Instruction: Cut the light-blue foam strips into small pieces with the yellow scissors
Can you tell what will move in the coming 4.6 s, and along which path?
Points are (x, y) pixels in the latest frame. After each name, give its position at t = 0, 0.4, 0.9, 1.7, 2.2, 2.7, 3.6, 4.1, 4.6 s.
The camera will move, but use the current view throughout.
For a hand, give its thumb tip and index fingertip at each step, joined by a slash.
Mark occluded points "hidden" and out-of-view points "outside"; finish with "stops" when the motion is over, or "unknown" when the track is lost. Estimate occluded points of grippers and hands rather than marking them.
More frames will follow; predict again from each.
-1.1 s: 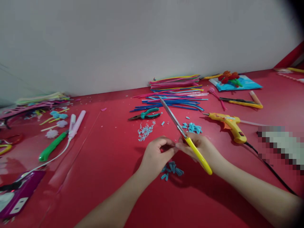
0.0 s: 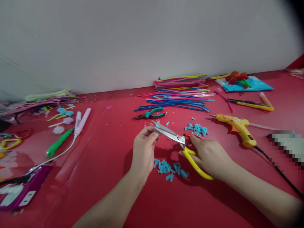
yellow-handled scissors: (183, 145) (183, 145) (183, 145) (196, 136) (196, 140) (185, 144) (186, 145) (186, 145) (196, 133)
small light-blue foam piece: (157, 126) (157, 125) (156, 126) (173, 135) (185, 149) (160, 129) (158, 125) (157, 126) (177, 141)
left hand: (143, 133)/(142, 132) (143, 132)/(141, 130) (142, 132)/(142, 129) (157, 138)/(157, 137) (171, 152)/(169, 152) (146, 133)/(145, 131) (143, 131)/(143, 130) (144, 131)/(143, 129) (160, 144)/(161, 145)
right hand: (169, 150)/(177, 148) (169, 150)/(177, 147) (169, 150)/(177, 148) (170, 142)/(172, 144) (169, 149)/(175, 149) (168, 152)/(177, 146) (171, 150)/(180, 148) (171, 150)/(181, 148) (170, 142)/(171, 144)

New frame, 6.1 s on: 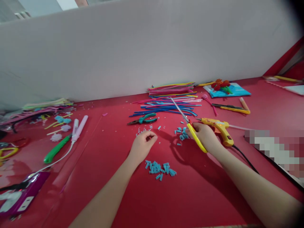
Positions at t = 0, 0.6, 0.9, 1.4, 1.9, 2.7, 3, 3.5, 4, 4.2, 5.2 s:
yellow-handled scissors: (188, 124) (191, 124) (181, 134) (175, 144) (177, 143) (171, 148) (171, 148) (171, 148) (171, 148) (171, 147) (175, 143)
small light-blue foam piece: (159, 127) (165, 137) (169, 144) (170, 150) (169, 148) (146, 131) (146, 131) (146, 131) (146, 130) (147, 130) (161, 139)
left hand: (139, 137)/(140, 139) (144, 126)/(145, 129) (152, 143)/(152, 145) (153, 152)/(154, 151) (152, 149)/(152, 150) (132, 136)/(132, 135) (132, 136)/(132, 135) (132, 135)/(131, 135) (132, 135)/(132, 134) (133, 135)/(133, 134) (145, 143)/(145, 143)
right hand: (171, 130)/(175, 134) (170, 131)/(173, 133) (161, 142)/(164, 144) (157, 150)/(162, 150) (159, 149)/(161, 149) (157, 153)/(164, 149) (157, 153)/(164, 150) (157, 153)/(164, 150) (158, 153)/(166, 151) (159, 151)/(166, 150) (158, 150)/(165, 149)

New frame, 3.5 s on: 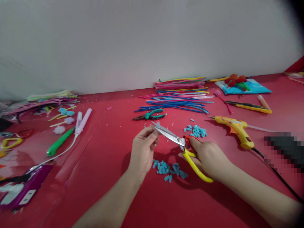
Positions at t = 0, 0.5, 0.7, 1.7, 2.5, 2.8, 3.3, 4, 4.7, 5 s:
yellow-handled scissors: (183, 148) (184, 148) (184, 147) (190, 143) (182, 147) (182, 147) (182, 147) (183, 147) (196, 138) (193, 140)
small light-blue foam piece: (156, 127) (157, 127) (158, 127) (173, 137) (157, 127) (157, 127) (156, 128) (157, 128) (185, 151) (183, 150)
left hand: (142, 132)/(141, 131) (141, 132)/(142, 130) (143, 132)/(143, 130) (156, 141)/(156, 141) (143, 133)/(142, 131) (142, 133)/(141, 131) (142, 133)/(142, 130) (142, 132)/(142, 130) (163, 146)/(164, 153) (163, 148)/(163, 147)

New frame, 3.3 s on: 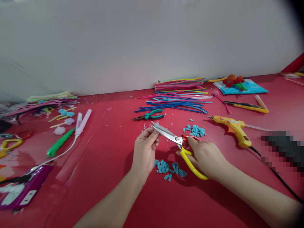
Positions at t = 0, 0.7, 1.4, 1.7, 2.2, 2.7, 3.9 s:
yellow-handled scissors: (181, 146) (182, 146) (195, 137) (192, 138) (186, 143) (182, 147) (183, 147)
small light-blue foam piece: (156, 127) (156, 128) (184, 150) (182, 148) (165, 132) (157, 127) (156, 127)
left hand: (142, 132)/(142, 130) (142, 131)/(142, 130) (162, 145)/(163, 152) (163, 147)/(163, 146) (148, 136)/(147, 134) (141, 133)/(141, 131) (142, 132)/(141, 130)

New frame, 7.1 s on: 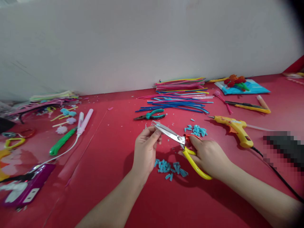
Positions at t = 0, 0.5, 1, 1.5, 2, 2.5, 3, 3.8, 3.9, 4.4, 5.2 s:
yellow-handled scissors: (184, 146) (185, 144) (197, 137) (193, 139) (182, 146) (182, 146) (182, 146) (197, 139) (194, 141) (196, 143) (183, 145)
small light-blue foam piece: (157, 126) (160, 128) (186, 150) (179, 141) (158, 127) (157, 126) (156, 127) (180, 145) (183, 149) (184, 151) (159, 128)
left hand: (144, 131)/(144, 128) (144, 132)/(145, 130) (168, 150)/(169, 153) (162, 144)/(161, 143) (143, 133)/(143, 133) (142, 133)/(142, 133) (142, 132)/(142, 132) (162, 146)/(164, 148) (164, 149)/(167, 151) (168, 151)/(167, 153) (145, 132)/(144, 132)
right hand: (168, 150)/(176, 148) (168, 150)/(179, 151) (170, 146)/(171, 147) (169, 146)/(176, 147) (167, 150)/(174, 146) (167, 150)/(175, 148) (166, 151)/(175, 148) (170, 143)/(171, 144) (169, 146)/(171, 146) (170, 147)/(171, 149) (167, 151)/(174, 148)

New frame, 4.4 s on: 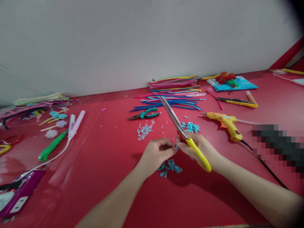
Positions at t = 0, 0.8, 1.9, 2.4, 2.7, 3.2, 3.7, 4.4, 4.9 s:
yellow-handled scissors: (187, 139) (175, 142) (190, 125) (182, 128) (177, 136) (182, 133) (182, 136) (175, 141) (174, 142)
small light-blue foam piece: (176, 148) (151, 126) hidden hidden hidden hidden hidden hidden hidden
small light-blue foam piece: hidden hidden hidden hidden (172, 144) (173, 141) (175, 146) (150, 125) (148, 123)
left hand: (160, 149)/(160, 150) (137, 131)/(137, 131) (147, 146)/(152, 146) (152, 155)/(154, 157) (154, 145)/(154, 145) (154, 143)/(153, 143) (158, 146)/(158, 146) (134, 130)/(134, 127) (133, 130)/(133, 128)
right hand: (162, 144)/(164, 146) (161, 148)/(167, 145) (176, 128)/(181, 128) (167, 134)/(171, 135) (158, 144)/(164, 144) (161, 142)/(165, 143) (161, 142)/(164, 144) (160, 147)/(169, 144) (160, 148)/(167, 144)

